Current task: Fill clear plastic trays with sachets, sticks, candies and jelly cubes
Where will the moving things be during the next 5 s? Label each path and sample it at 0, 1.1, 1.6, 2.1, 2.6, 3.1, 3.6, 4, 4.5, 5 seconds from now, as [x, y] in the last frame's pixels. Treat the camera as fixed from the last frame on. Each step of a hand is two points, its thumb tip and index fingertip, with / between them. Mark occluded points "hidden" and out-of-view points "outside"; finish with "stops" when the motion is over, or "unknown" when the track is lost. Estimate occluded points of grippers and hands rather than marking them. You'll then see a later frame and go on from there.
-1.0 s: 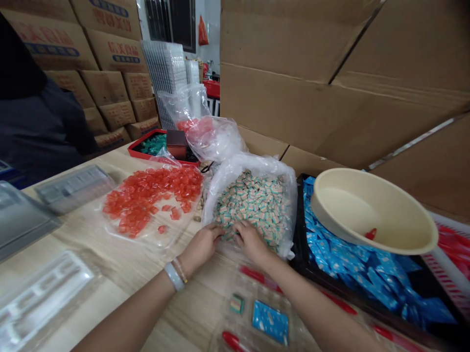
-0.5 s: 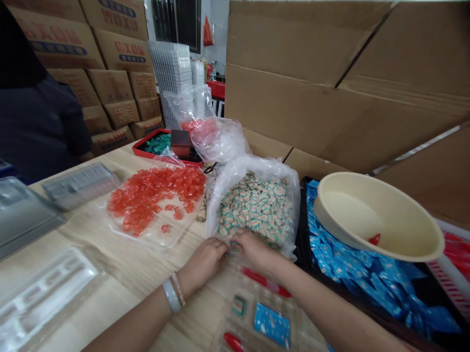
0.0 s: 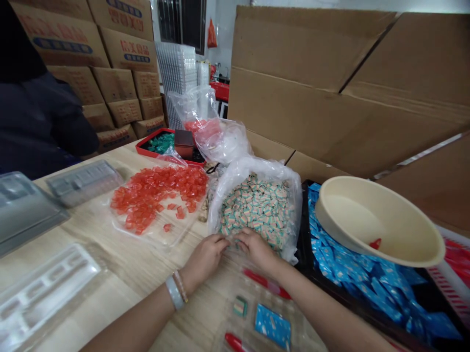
small stack of green-edged candies: hidden hidden hidden hidden hidden [237, 236] [302, 306] [308, 310] [307, 313] [312, 322]
small stack of green-edged candies: hidden hidden hidden hidden hidden [260, 240] outside outside outside outside
left hand: [222, 248]/[234, 246] [225, 238]/[228, 240] [223, 228]/[227, 227] [227, 230]/[231, 232] [246, 238]/[251, 241] [247, 247]/[252, 246] [321, 319]/[322, 317] [327, 342]/[331, 349] [322, 336]/[325, 345] outside
right hand: [239, 241]/[228, 241] [237, 242]/[231, 235] [239, 238]/[231, 232] [245, 241]/[238, 237] [254, 242]/[248, 237] [260, 245]/[255, 243] outside outside outside outside

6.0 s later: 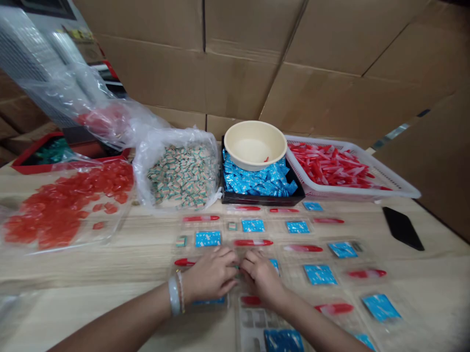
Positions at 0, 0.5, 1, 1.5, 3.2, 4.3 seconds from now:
right hand: [244, 269]/[240, 273] [204, 201]/[204, 205] [199, 199]/[198, 200] [197, 197]/[189, 194] [195, 197]/[190, 200] [192, 207]/[187, 206]

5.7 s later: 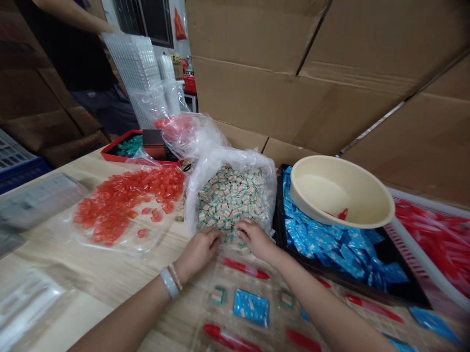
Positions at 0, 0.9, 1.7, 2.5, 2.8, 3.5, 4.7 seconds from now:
left hand: [219, 239]/[225, 238] [222, 238]/[226, 242] [225, 238]/[230, 240] [223, 239]/[230, 234] [223, 239]/[231, 233] [218, 237]/[230, 236] [228, 236]/[236, 228]
right hand: [239, 233]/[233, 231] [235, 237]/[227, 235] [236, 242]/[226, 238] [233, 244]/[228, 241] [231, 248]/[223, 245] [228, 247]/[220, 242] [237, 242]/[232, 238]

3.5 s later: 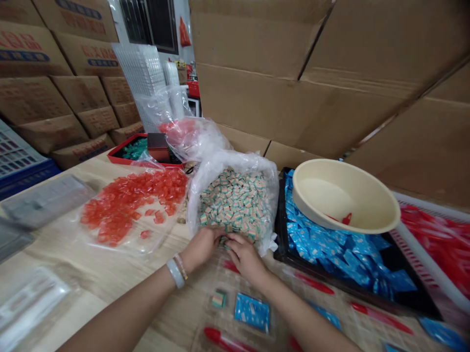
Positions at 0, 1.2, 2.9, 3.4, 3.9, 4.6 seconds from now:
small stack of green-edged candies: hidden hidden [237, 233] [260, 236] outside outside
left hand: [219, 240]/[231, 239] [229, 239]/[237, 231] unknown
right hand: [229, 250]/[222, 244] [239, 245]/[233, 241] [239, 242]/[232, 240] [267, 246]/[261, 241] outside outside

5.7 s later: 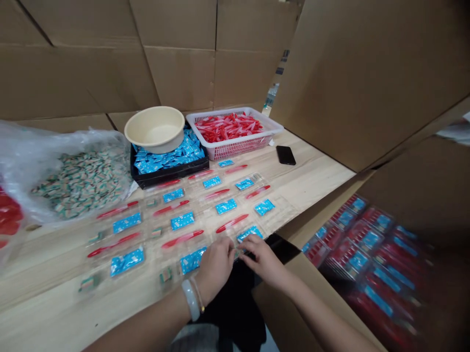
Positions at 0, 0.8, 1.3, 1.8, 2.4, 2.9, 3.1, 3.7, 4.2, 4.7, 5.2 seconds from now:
small stack of green-edged candies: [236, 253] [235, 254] [198, 257] hidden hidden hidden hidden hidden hidden hidden hidden
left hand: [231, 252]/[235, 253] [233, 259]/[236, 261] [143, 228]/[151, 231] [50, 213]/[55, 218] [72, 213]/[71, 211] [73, 210]/[79, 202] [72, 209]/[80, 205] [65, 211]/[74, 209] [63, 211]/[73, 207] [76, 206]/[84, 205] [72, 211]/[81, 206]
right hand: [242, 255]/[236, 252] [239, 254]/[235, 253] [167, 204]/[170, 210] [91, 193]/[81, 195] [88, 208]/[83, 209] [90, 203]/[87, 208] [88, 199]/[85, 204] [85, 203]/[82, 210] [92, 205]/[88, 208] [96, 206]/[88, 207] [92, 206]/[89, 210]

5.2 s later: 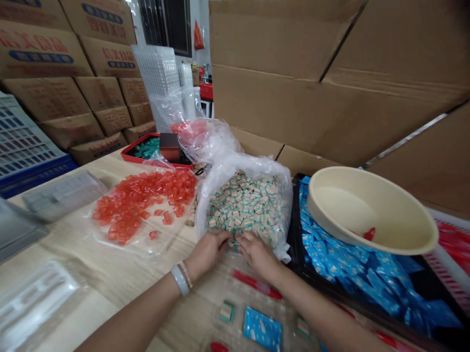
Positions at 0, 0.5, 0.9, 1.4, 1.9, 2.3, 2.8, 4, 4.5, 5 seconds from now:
small stack of green-edged candies: hidden hidden hidden hidden hidden hidden hidden [239, 236] [309, 294] outside
small stack of green-edged candies: hidden hidden hidden hidden hidden hidden hidden [232, 235] [232, 237] [310, 303]
left hand: [229, 244]/[236, 243] [220, 235]/[225, 237] [219, 242]/[222, 246] [218, 240]/[225, 240] [219, 236]/[223, 242] [221, 240]/[224, 246] unknown
right hand: [240, 247]/[234, 246] [245, 243]/[239, 243] [235, 235]/[230, 234] [235, 237]/[229, 235] [251, 242]/[243, 238] [250, 231]/[242, 230] [244, 226]/[237, 229] [243, 243]/[238, 242] unknown

